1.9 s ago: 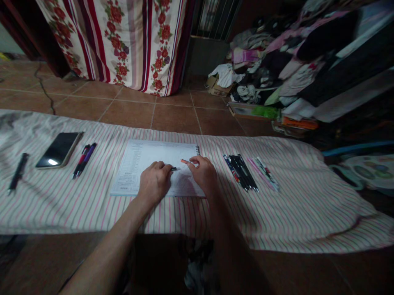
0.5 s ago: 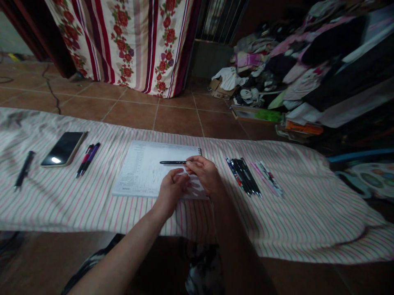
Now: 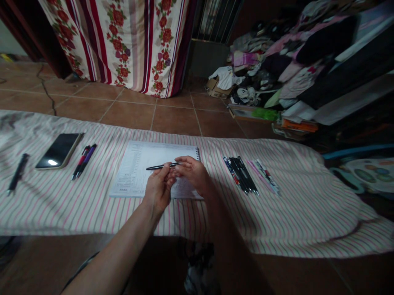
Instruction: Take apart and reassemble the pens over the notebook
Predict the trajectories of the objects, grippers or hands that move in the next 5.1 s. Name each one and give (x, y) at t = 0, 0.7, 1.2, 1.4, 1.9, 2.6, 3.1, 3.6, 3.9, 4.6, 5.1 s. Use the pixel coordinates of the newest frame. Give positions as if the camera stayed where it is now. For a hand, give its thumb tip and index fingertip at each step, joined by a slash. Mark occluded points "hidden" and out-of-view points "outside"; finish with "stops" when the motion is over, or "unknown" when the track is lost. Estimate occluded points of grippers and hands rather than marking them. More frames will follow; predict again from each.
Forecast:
black pen barrel: (160, 166) (156, 165) (157, 166) (157, 165) (155, 165) (147, 163) (151, 164) (155, 168) (157, 170) (159, 174) (159, 176)
thin pen ink refill: hidden (176, 163) (177, 163) (177, 163) (176, 162) (181, 159) (176, 167) (171, 170) stops
left hand: (168, 164)/(171, 166) (163, 165)/(164, 166) (163, 166)/(165, 166) (163, 166)/(164, 166) (161, 165)/(162, 165) (152, 162)/(154, 163) (156, 164)/(158, 164) (161, 167)/(163, 168) (164, 169)/(166, 169) (165, 176)/(167, 181) (162, 181)/(164, 177)
right hand: (174, 167)/(176, 162) (179, 162)/(181, 162) (179, 161)/(181, 160) (178, 162)/(179, 162) (186, 158)/(186, 161) (192, 158)/(193, 159) (180, 169)/(180, 169) (194, 166)/(192, 164) (189, 162)/(188, 161) (172, 173)/(170, 173) (171, 176)/(171, 177)

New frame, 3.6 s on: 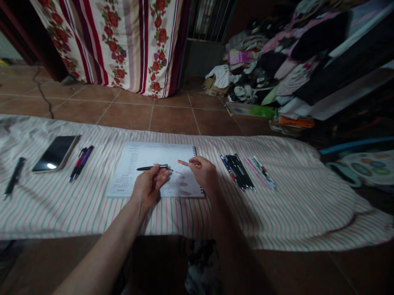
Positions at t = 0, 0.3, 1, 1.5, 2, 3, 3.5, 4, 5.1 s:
black pen barrel: (152, 167) (154, 169) (156, 173) (156, 175) (158, 176) (156, 179) stops
thin pen ink refill: (169, 170) (169, 170) (166, 168) (166, 168) (163, 176) (163, 176) (163, 176) (164, 179) (170, 159)
left hand: (158, 167)/(159, 167) (161, 168)/(163, 168) (162, 175)/(164, 180) (159, 180)/(161, 176) (160, 181)/(162, 174) (158, 185)/(163, 178) stops
right hand: (191, 164)/(189, 163) (186, 161)/(185, 160) (169, 172)/(167, 172) (168, 175)/(168, 176) (189, 165)/(187, 163) (189, 162)/(188, 161) (175, 168)/(174, 168) (169, 179)/(170, 179) (172, 166)/(171, 162)

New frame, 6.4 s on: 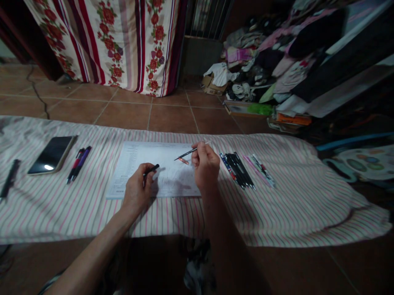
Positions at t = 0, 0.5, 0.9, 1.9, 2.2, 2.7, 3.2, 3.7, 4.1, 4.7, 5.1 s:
thin pen ink refill: (187, 153) (181, 156) (177, 158) (174, 159) (174, 159) (171, 161) (175, 159) (187, 152) (181, 145) stops
left hand: (152, 172)/(154, 169) (156, 173)/(158, 168) (157, 174)/(160, 169) (158, 175)/(161, 168) (158, 174)/(161, 168) (158, 175)/(162, 168) (158, 175)/(161, 168) (157, 174)/(160, 168) (156, 172)/(158, 166) stops
right hand: (201, 141)/(193, 148) (190, 145)/(182, 153) (185, 146)/(178, 154) (179, 150)/(172, 155) (179, 149)/(172, 156) (175, 152)/(169, 158) (178, 150)/(172, 156) (200, 142)/(192, 147) (190, 144)/(188, 144) (180, 150)/(182, 144) (175, 149)/(175, 148)

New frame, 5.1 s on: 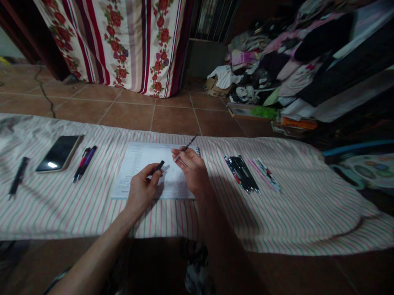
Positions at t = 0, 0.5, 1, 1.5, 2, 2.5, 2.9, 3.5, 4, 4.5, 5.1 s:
thin pen ink refill: (187, 147) (183, 148) (179, 149) (176, 151) (178, 150) (178, 151) (176, 154) (173, 156) (167, 159) (165, 162) (165, 164)
right hand: (181, 151)/(181, 150) (177, 153)/(176, 151) (172, 156)/(171, 154) (170, 158)/(168, 155) (172, 157)/(170, 154) (171, 157)/(172, 152) (172, 155)/(169, 159) (170, 159)/(170, 156) (168, 160)/(167, 155) (167, 162)/(164, 161) (168, 160)/(166, 159)

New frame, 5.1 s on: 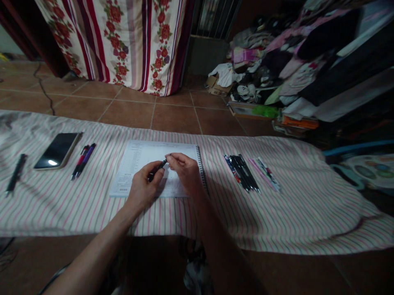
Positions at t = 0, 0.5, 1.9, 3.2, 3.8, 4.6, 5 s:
orange and silver pen piece: hidden hidden hidden hidden hidden (188, 160) (189, 149)
right hand: (168, 158)/(165, 157) (162, 162)/(160, 162) (169, 163)/(166, 158) (167, 164)/(165, 161) (169, 163)/(167, 160) (188, 160)/(186, 162) (188, 150)/(187, 153)

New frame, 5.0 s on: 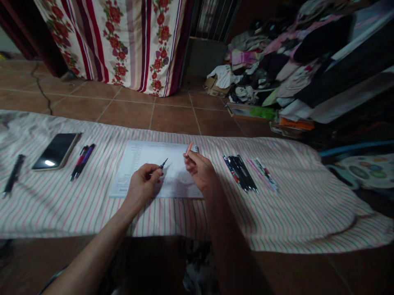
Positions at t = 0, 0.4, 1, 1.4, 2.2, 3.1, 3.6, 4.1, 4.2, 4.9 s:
black pen barrel: (155, 172) (154, 172) (145, 178) (144, 178) (145, 178) (146, 177) (147, 175) stops
thin pen ink refill: (164, 163) (163, 163) (150, 157) (150, 157) (150, 157) (151, 157) (150, 155) stops
orange and silver pen piece: (188, 150) (186, 150) (181, 151) (174, 151) (176, 152) (209, 150) (185, 164) (180, 163) stops
left hand: (164, 170)/(162, 171) (164, 169)/(163, 170) (150, 165)/(152, 165) (149, 165)/(152, 166) (149, 166)/(152, 166) (151, 166)/(152, 166) (150, 167)/(153, 163) (153, 169)/(154, 160) (154, 169)/(154, 160) (152, 170)/(151, 163)
right hand: (187, 151)/(187, 154) (185, 151)/(186, 150) (179, 153)/(182, 152) (173, 153)/(173, 150) (175, 153)/(175, 151) (207, 150)/(209, 150) (185, 159)/(185, 169) (183, 161)/(181, 165) stops

